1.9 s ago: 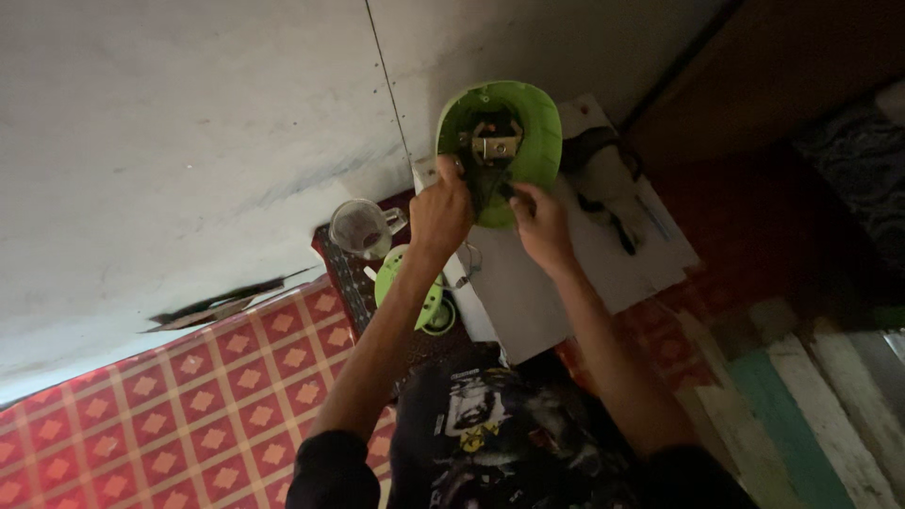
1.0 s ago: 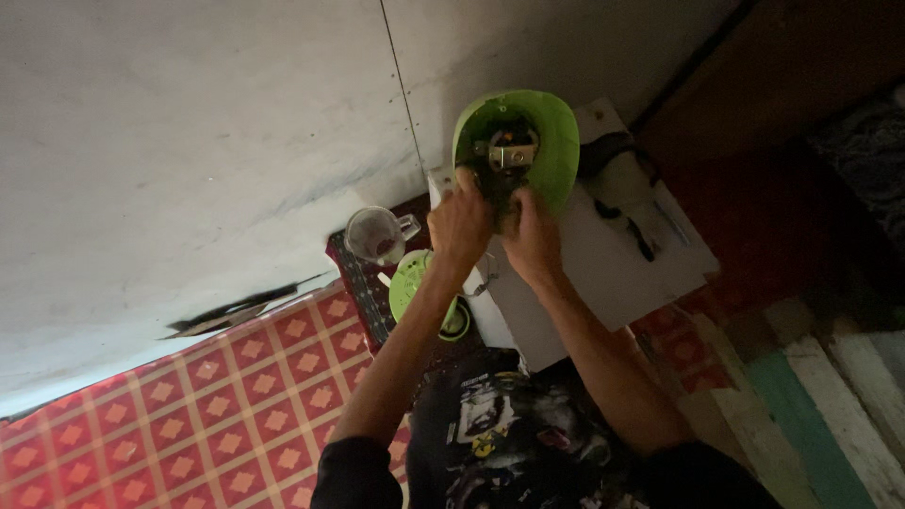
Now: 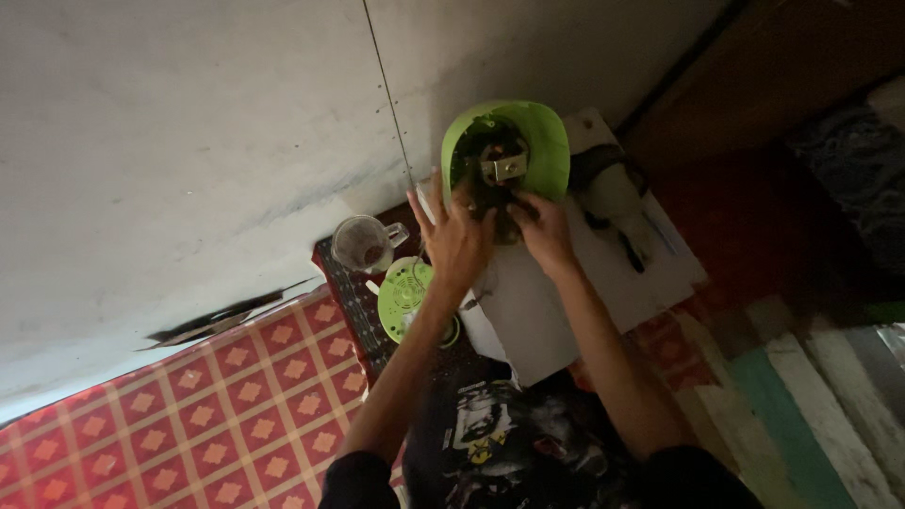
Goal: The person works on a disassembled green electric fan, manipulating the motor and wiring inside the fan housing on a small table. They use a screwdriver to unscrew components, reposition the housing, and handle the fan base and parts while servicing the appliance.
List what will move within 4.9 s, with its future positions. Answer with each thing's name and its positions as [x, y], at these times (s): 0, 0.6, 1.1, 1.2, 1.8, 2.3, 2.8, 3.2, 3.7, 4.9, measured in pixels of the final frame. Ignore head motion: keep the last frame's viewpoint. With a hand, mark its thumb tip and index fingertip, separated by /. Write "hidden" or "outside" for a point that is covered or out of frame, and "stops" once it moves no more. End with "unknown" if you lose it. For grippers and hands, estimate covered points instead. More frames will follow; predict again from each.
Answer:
black-handled screwdriver: [522, 206] [529, 211] [525, 212] [528, 213] [598, 246] [593, 254] [600, 249] [612, 231] [623, 237] [623, 237]
left hand: [494, 212]/[467, 190] [482, 209]/[465, 199] [475, 193]/[460, 184] [481, 194]/[463, 194] [481, 243]/[486, 240] [560, 267]/[555, 264] [565, 262]/[563, 246] [483, 188]/[478, 175] [489, 184]/[475, 172] [494, 183]/[477, 178]
right hand: [512, 208]/[511, 196] [523, 220]/[524, 199] [522, 219]/[522, 199] [527, 222]/[524, 203] [603, 259]/[599, 238] [589, 264]/[596, 243] [594, 261]/[598, 240] [604, 233]/[599, 216] [527, 181]/[519, 180] [506, 200]/[499, 201]

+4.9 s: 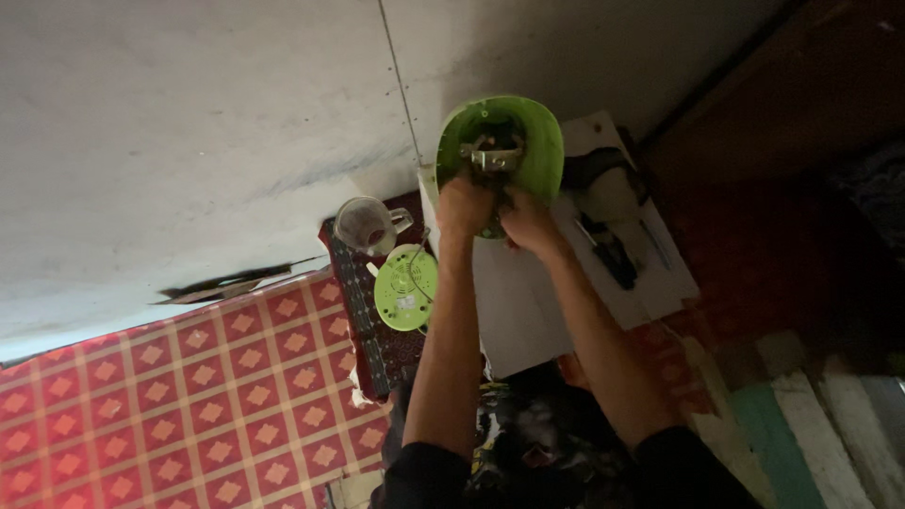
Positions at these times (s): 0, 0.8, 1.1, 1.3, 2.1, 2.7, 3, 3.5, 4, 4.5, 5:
green plastic motor housing: [499, 164] [493, 162] [493, 161] [493, 160] [469, 158] [472, 161] [482, 153] [501, 120] [533, 115] [491, 115] [486, 125]
left hand: [490, 182]/[475, 176] [476, 184]/[469, 183] [476, 182]/[465, 178] [475, 182]/[469, 183] [461, 174]/[468, 167] [441, 206]/[416, 181] [438, 168]/[422, 147] [451, 177]/[426, 111] [486, 211]/[460, 84] [405, 153]/[443, 122] [392, 157]/[436, 128]
right hand: [500, 201]/[494, 202] [476, 209]/[490, 226] [463, 214]/[485, 214] [479, 203]/[491, 218] [519, 175]/[545, 122] [523, 186]/[540, 136] [529, 178]/[534, 138] [534, 157]/[540, 119] [546, 135]/[556, 102] [569, 120]/[566, 124] [558, 134]/[556, 144]

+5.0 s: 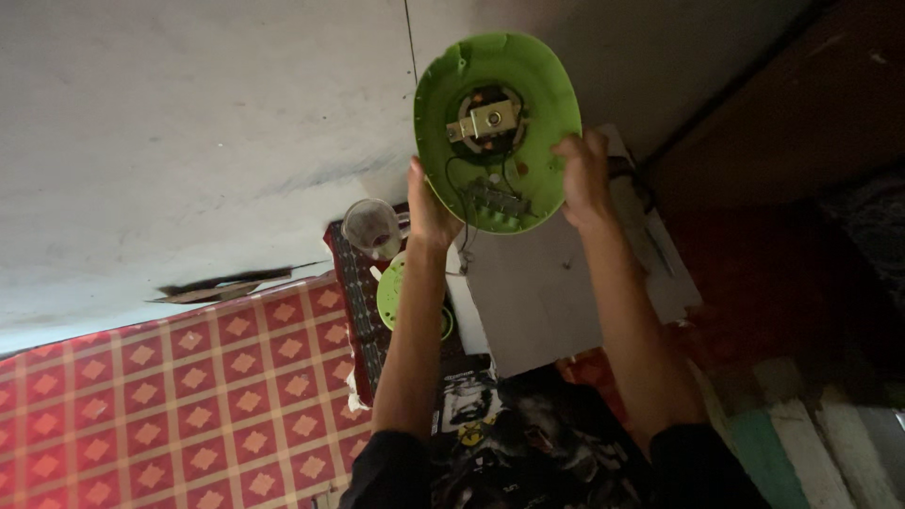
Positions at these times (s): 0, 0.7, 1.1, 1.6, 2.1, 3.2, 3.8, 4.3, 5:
green plastic motor housing: [496, 133] [468, 132] [454, 139] [447, 138] [464, 152] [482, 164] [482, 170] [485, 125] [447, 122]
left hand: [410, 158]/[450, 135] [417, 175]/[442, 151] [404, 178]/[427, 156] [405, 183]/[423, 157] [412, 185]/[436, 162] [432, 191]/[451, 166] [432, 195]/[453, 171] [434, 202]/[407, 97] [370, 171]/[395, 128]
right hand: [561, 144]/[559, 153] [548, 122]/[552, 104] [485, 179]/[475, 164] [472, 160]/[476, 151] [498, 188]/[488, 181] [502, 225]/[488, 195] [502, 219]/[495, 205] [475, 194]/[468, 162] [494, 167]/[477, 159]

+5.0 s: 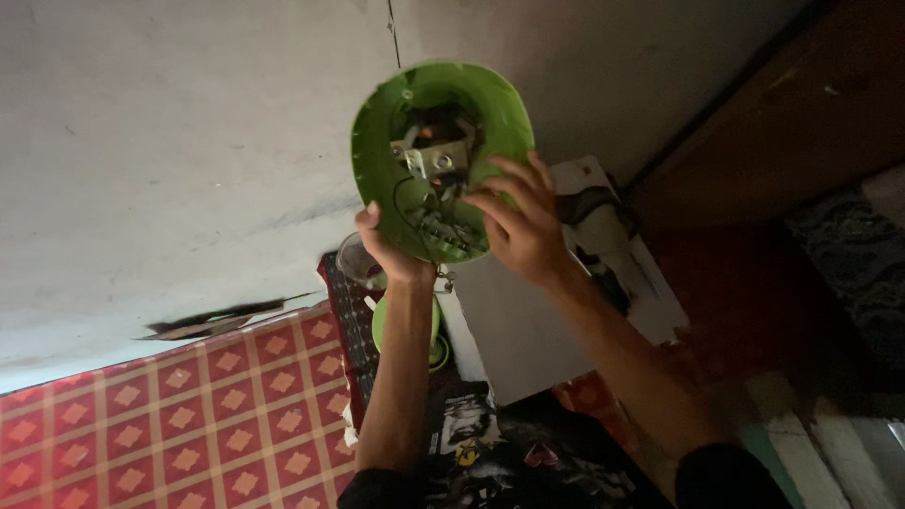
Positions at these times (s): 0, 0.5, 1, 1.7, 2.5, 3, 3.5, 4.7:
green plastic motor housing: [443, 161] [423, 157] [430, 169] [539, 179] [561, 174] [558, 200] [517, 228] [510, 238]
left hand: [373, 207]/[395, 167] [366, 207]/[392, 169] [372, 206]/[405, 165] [442, 193]/[475, 177] [510, 205]/[510, 184] [505, 211]/[505, 176] [486, 239]/[479, 212] [476, 242]/[473, 230]
right hand: [488, 201]/[472, 194] [483, 196]/[467, 188] [472, 216]/[517, 132] [574, 146]/[541, 132] [592, 140]/[563, 128] [566, 166]/[544, 157] [537, 199]/[521, 193] [587, 285]/[592, 265]

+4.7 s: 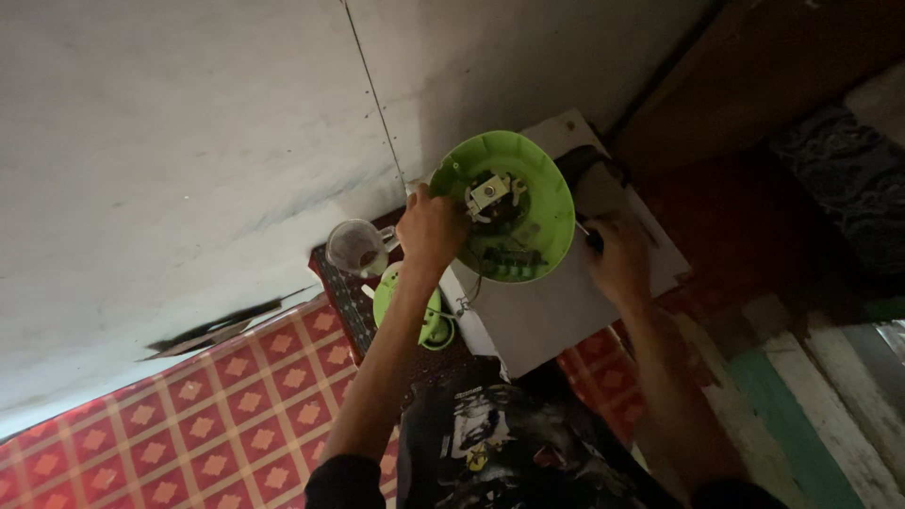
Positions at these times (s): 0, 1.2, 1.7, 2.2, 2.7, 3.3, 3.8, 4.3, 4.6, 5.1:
green plastic motor housing: [501, 206] [516, 217] [514, 215] [511, 211] [510, 209] [515, 207] [513, 208] [510, 209] [502, 211] [518, 207]
black-handled screwdriver: [593, 239] [512, 138] [478, 164] [478, 164] [469, 180] [472, 176] [471, 175] [460, 190] [466, 192] [473, 196]
left hand: [465, 216]/[460, 204] [458, 229]/[438, 173] [459, 222]/[438, 169] [458, 216]/[437, 164] [451, 218]/[433, 163] [458, 209]/[437, 160] [457, 212]/[434, 159] [453, 212]/[433, 163] [444, 221]/[426, 170] [461, 210]/[447, 165]
right hand: [587, 244]/[590, 223] [524, 152]/[528, 131] [488, 194]/[489, 170] [487, 192]/[488, 170] [487, 205]/[479, 192] [495, 194]/[489, 176] [496, 199]/[492, 179] [484, 206]/[481, 193] [471, 209]/[480, 193] [482, 186]/[500, 166]

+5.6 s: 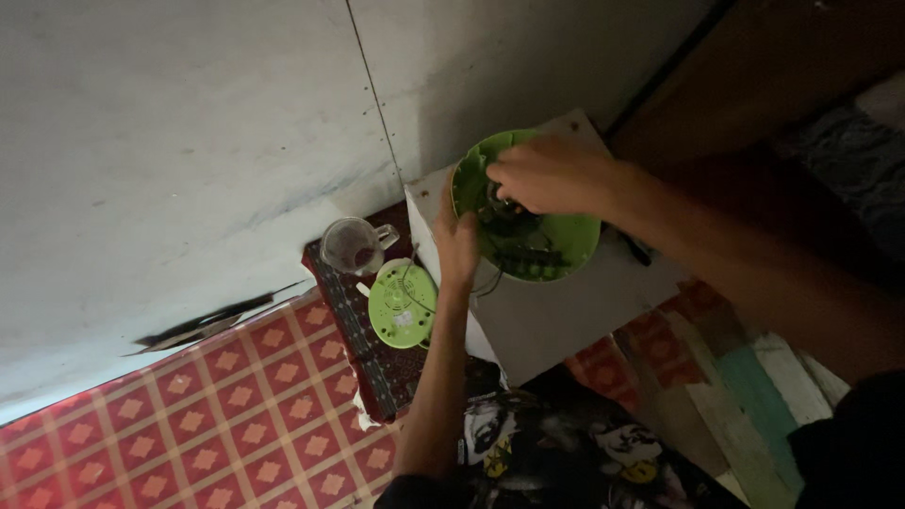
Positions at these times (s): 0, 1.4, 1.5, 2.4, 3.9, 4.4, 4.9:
black-handled screwdriver: [496, 194] [522, 170] [535, 167] [535, 202] [542, 208] [538, 203] [511, 155]
left hand: [467, 209]/[454, 167] [433, 175]/[448, 176] [389, 173]/[411, 169] [469, 238]/[449, 173] [516, 214]/[504, 215] [481, 220]/[457, 192] [475, 237]/[431, 202]
right hand: [509, 196]/[517, 182] [541, 168]/[530, 174] [549, 165]/[538, 170] [549, 200]/[544, 194] [558, 213]/[549, 210] [558, 205]/[550, 196] [504, 166]/[506, 156]

